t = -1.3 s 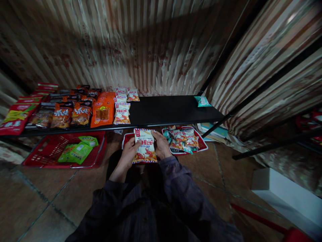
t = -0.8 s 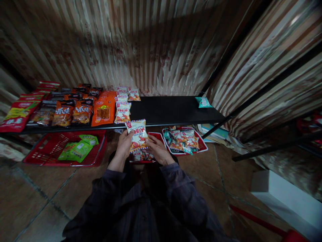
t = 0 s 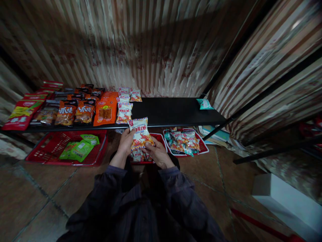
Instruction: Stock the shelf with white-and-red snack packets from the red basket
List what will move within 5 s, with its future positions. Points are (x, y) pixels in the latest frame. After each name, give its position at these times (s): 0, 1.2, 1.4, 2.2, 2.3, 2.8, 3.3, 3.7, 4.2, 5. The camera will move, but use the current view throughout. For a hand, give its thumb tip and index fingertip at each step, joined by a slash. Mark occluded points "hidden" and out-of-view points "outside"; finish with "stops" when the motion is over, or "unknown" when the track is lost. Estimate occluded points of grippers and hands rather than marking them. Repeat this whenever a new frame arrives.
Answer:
white-and-red snack packet: (140, 134) (146, 129) (146, 128) (142, 137) (144, 141) (145, 144) (146, 147) (142, 142) (139, 140) (147, 133)
left hand: (138, 128)/(137, 128) (141, 134)/(140, 127) (144, 132)/(140, 125) (143, 140)/(143, 134) (144, 144)/(145, 136) (143, 145)/(145, 136) (140, 130)/(140, 136) (134, 126)/(133, 132) (131, 124)/(130, 130) (143, 135)/(143, 134)
right hand: (146, 143)/(146, 137) (148, 141)/(150, 132) (147, 143)/(149, 131) (155, 133)/(156, 128) (156, 127)/(154, 126) (154, 128)/(154, 131) (153, 131)/(150, 132) (153, 144)/(150, 140) (150, 151)/(148, 145) (153, 147)/(153, 141)

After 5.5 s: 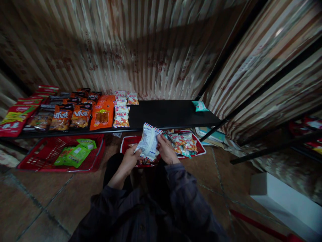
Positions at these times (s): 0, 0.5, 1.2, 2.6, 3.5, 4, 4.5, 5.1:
white-and-red snack packet: (148, 142) (150, 145) (144, 143) (142, 142) (140, 141) (144, 139) (143, 137) (142, 125)
left hand: (145, 149)/(145, 144) (146, 153)/(147, 151) (140, 151)/(142, 151) (143, 158)/(146, 148) (138, 150)/(134, 147) (137, 147)/(135, 144) (138, 141)/(137, 141) (138, 130)/(138, 130)
right hand: (158, 136)/(156, 135) (157, 133)/(158, 133) (152, 137)/(153, 130) (146, 145)/(144, 141) (144, 146)/(145, 136) (146, 146)/(147, 137) (147, 142)/(147, 136) (147, 129)/(147, 125)

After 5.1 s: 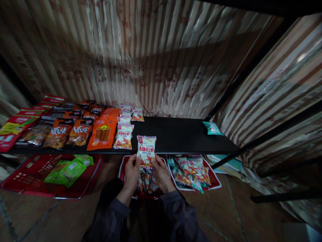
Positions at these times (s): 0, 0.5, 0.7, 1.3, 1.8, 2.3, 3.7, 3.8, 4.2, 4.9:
white-and-red snack packet: (146, 151) (148, 135) (148, 130) (144, 119) (141, 117) (140, 118) (139, 119) stops
left hand: (141, 157)/(140, 155) (142, 144)/(141, 138) (143, 139)/(142, 131) (142, 130)/(141, 123) (142, 128)/(138, 120) (140, 128)/(138, 120) (140, 129)/(138, 121) (140, 129)/(138, 122) (141, 128)/(142, 122) (142, 152)/(146, 147)
right hand: (152, 159)/(151, 150) (152, 140)/(152, 137) (151, 133)/(152, 131) (147, 123)/(150, 123) (144, 121)/(146, 120) (143, 121)/(145, 120) (144, 123)/(143, 121) (144, 123)/(143, 122) (146, 123)/(144, 122) (146, 146)/(141, 144)

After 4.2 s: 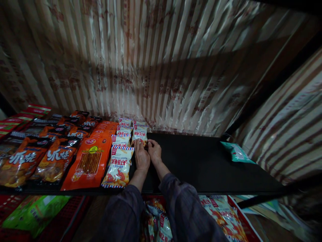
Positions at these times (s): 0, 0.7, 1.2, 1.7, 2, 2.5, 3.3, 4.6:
white-and-red snack packet: hidden hidden (129, 226) (129, 226) (131, 223) (137, 221) outside outside
left hand: (143, 150)/(144, 141) (144, 196)/(150, 186) outside (131, 229)/(129, 229) (136, 230)/(133, 228) (136, 213)/(135, 215) (141, 240)/(139, 231) (140, 224)/(140, 220)
right hand: (150, 142)/(147, 140) (150, 183)/(143, 177) unknown

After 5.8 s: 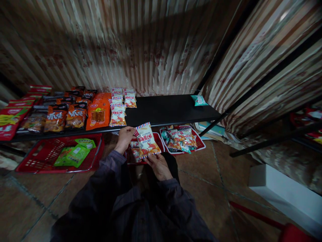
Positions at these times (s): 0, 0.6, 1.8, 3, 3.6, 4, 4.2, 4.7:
white-and-red snack packet: (146, 141) (147, 139) (147, 134) (143, 147) (144, 151) (143, 148) (143, 147) (145, 140)
left hand: (136, 129)/(136, 130) (135, 125)/(134, 127) (140, 130)/(141, 128) (138, 134)/(138, 133) (141, 137)/(141, 138) (138, 135)/(137, 135) (137, 134)/(137, 134) (142, 141)/(142, 142)
right hand: (149, 154)/(151, 153) (149, 153)/(151, 149) (150, 152)/(149, 145) (156, 140)/(154, 137) (153, 135)/(152, 137) (148, 143)/(148, 137) (148, 142)/(147, 140) (151, 136)/(151, 135)

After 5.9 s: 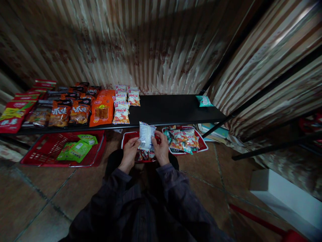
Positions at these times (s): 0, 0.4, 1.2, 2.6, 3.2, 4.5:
white-and-red snack packet: (146, 136) (145, 134) (149, 138) (149, 147) (147, 145) (144, 118)
left hand: (142, 140)/(140, 139) (140, 138)/(139, 137) (140, 139)/(142, 137) (145, 154)/(144, 144) (144, 153)/(142, 143) (141, 125)/(140, 119)
right hand: (153, 137)/(155, 132) (151, 138)/(150, 134) (157, 139)/(153, 138) (156, 133)/(156, 134) (155, 129)/(155, 131) (150, 124)/(148, 123)

